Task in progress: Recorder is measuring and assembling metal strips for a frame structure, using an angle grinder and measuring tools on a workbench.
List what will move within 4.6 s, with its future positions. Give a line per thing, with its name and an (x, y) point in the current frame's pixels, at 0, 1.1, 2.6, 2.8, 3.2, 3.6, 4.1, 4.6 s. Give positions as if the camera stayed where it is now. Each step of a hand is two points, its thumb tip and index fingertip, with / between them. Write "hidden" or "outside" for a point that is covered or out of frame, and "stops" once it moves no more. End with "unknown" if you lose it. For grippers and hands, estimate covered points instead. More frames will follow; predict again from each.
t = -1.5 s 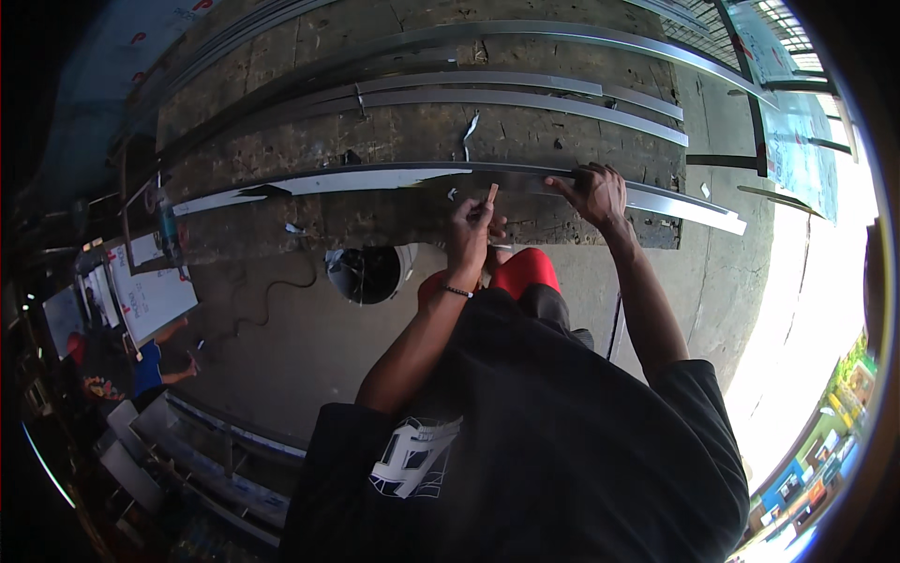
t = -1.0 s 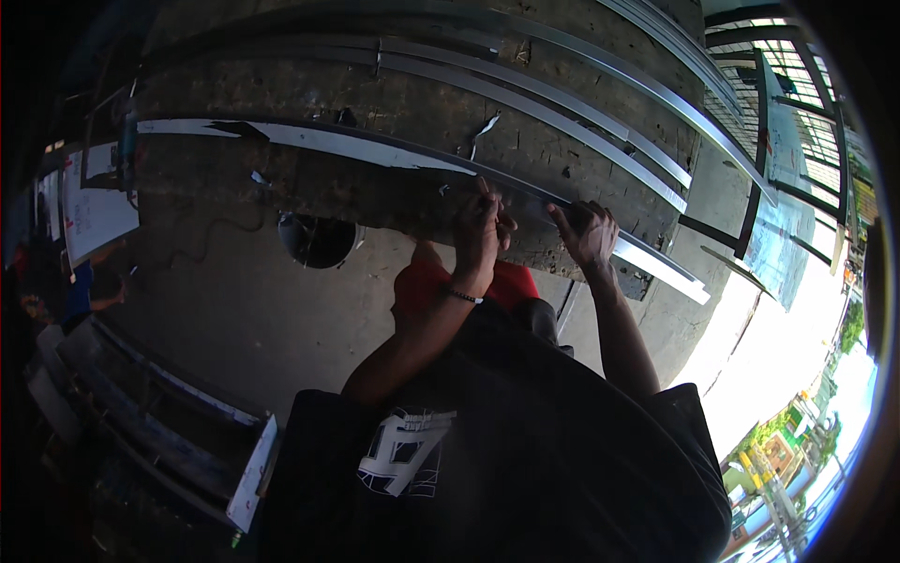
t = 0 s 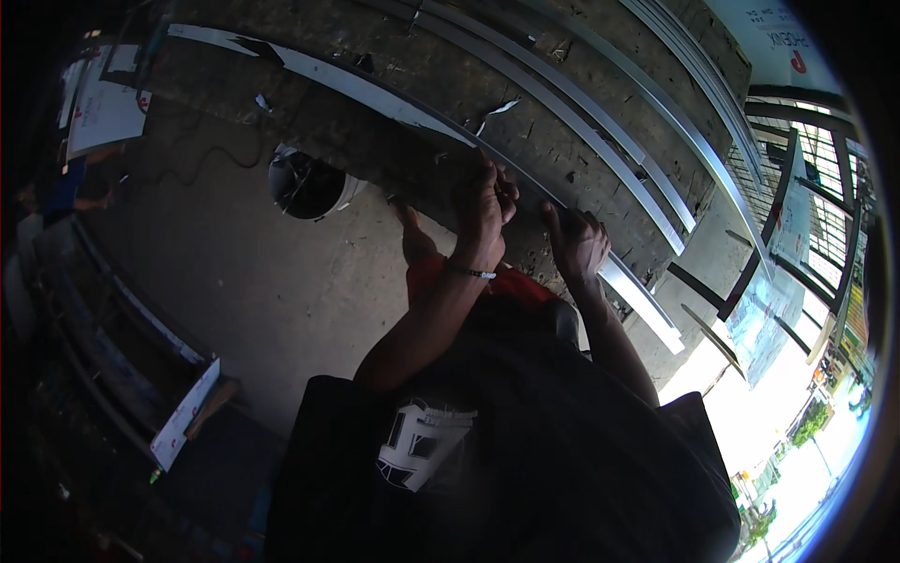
left hand: (488, 156)/(501, 168) (489, 156)/(500, 165) (479, 157)/(488, 169) stops

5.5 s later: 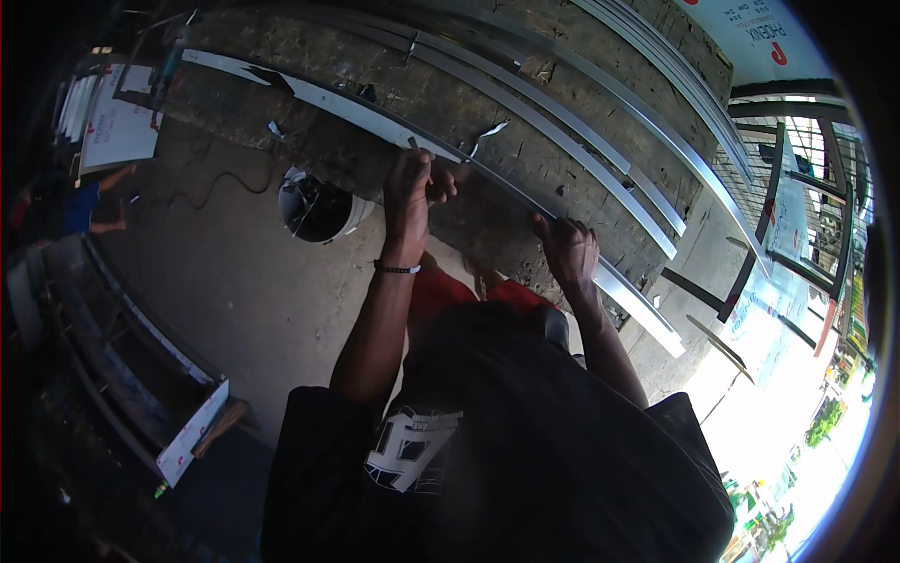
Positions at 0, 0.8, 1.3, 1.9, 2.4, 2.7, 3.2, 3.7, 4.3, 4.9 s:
long metal strip with white protective film: (457, 159) (448, 163) (434, 156) (419, 144) (419, 130) (426, 124) (412, 126) (412, 134) (425, 148) (434, 147)
small orange-handled cutter: (415, 146) (452, 149) (377, 125) (265, 114) (208, 156) (193, 215) (253, 210) (264, 207) (408, 143) hidden
thin strip of protective film: hidden hidden (398, 139) (322, 112) (254, 133) (223, 199) hidden hidden hidden hidden
left hand: (427, 151)/(434, 157) (455, 147)/(450, 145) (381, 123)/(373, 127) (268, 106)/(260, 116) (209, 146)/(209, 153) (194, 204)/(197, 211) (255, 207)/(254, 211) (266, 205)/(268, 210) (414, 136)/(410, 129) (423, 146)/(424, 138)
right hand: (534, 215)/(556, 232) (533, 212)/(544, 214) (531, 211)/(543, 217) (532, 207)/(544, 213) (550, 209)/(565, 217) (557, 208)/(582, 206) (463, 175)/(473, 151) (443, 155)/(446, 145) (462, 133)/(472, 136) (461, 147)/(470, 139)

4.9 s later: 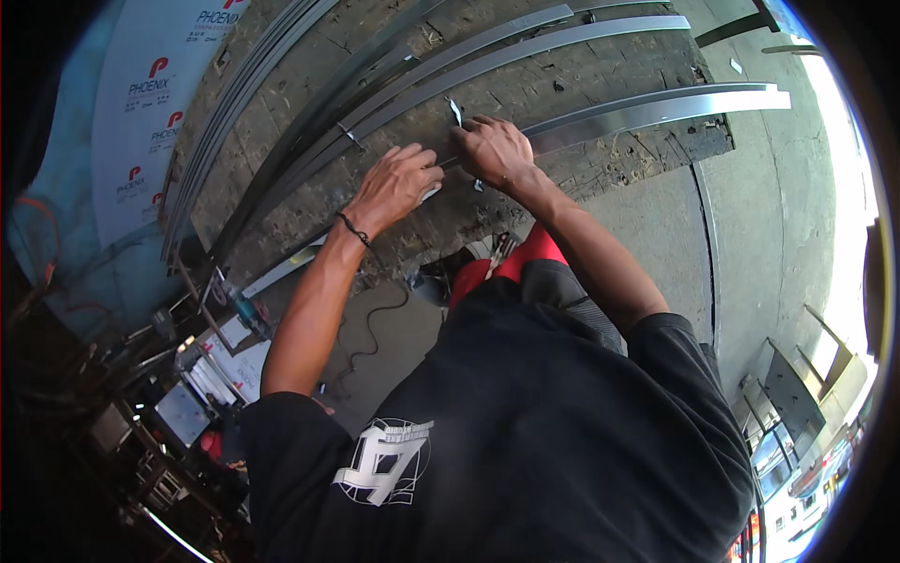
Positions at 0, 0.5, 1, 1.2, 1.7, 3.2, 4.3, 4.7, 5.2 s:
long metal strip with white protective film: (450, 169) (451, 175) (447, 175) (427, 185) (383, 216) (364, 235) (322, 277) stops
small orange-handled cutter: hidden hidden hidden hidden (411, 277) (358, 232) (409, 332) (423, 359) (391, 362)
left hand: (438, 181)/(432, 176) (440, 182)/(435, 177) (436, 185)/(433, 178) (414, 196)/(409, 189) (405, 274)/(409, 273) (341, 234)/(356, 232) (391, 330)/(405, 331) (412, 356)/(415, 352) (382, 362)/(388, 359)
right hand: (464, 147)/(462, 135) (461, 141)/(462, 134) (461, 141)/(462, 136) (459, 144)/(456, 137) (440, 180)/(430, 181) (412, 199)/(378, 181) (413, 312)/(383, 301) (446, 318)/(441, 314) (378, 299)/(367, 291)

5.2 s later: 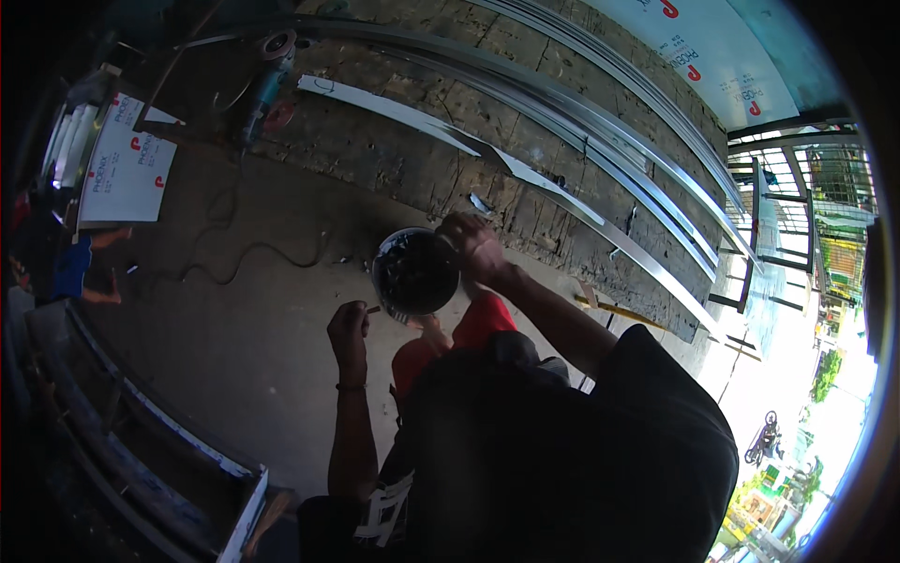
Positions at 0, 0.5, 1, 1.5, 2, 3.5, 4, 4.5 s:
long metal strip with white protective film: (560, 193) (537, 170) (518, 167) (500, 168) (517, 168) (557, 155) stops
small orange-handled cutter: (371, 310) (462, 231) (446, 234) (443, 246) (473, 195) (472, 144) (475, 141) (458, 133)
left hand: (361, 302)/(367, 304) (455, 221)/(458, 225) (435, 227)/(440, 231) (424, 231)/(435, 241) (467, 170)/(469, 179) (470, 144)/(467, 137) (477, 143)/(474, 136) (457, 130)/(453, 124)
right hand: (440, 243)/(439, 227) (471, 154)/(467, 148) (481, 162)/(479, 157) (480, 140)/(475, 136) (498, 166)/(497, 138) stops

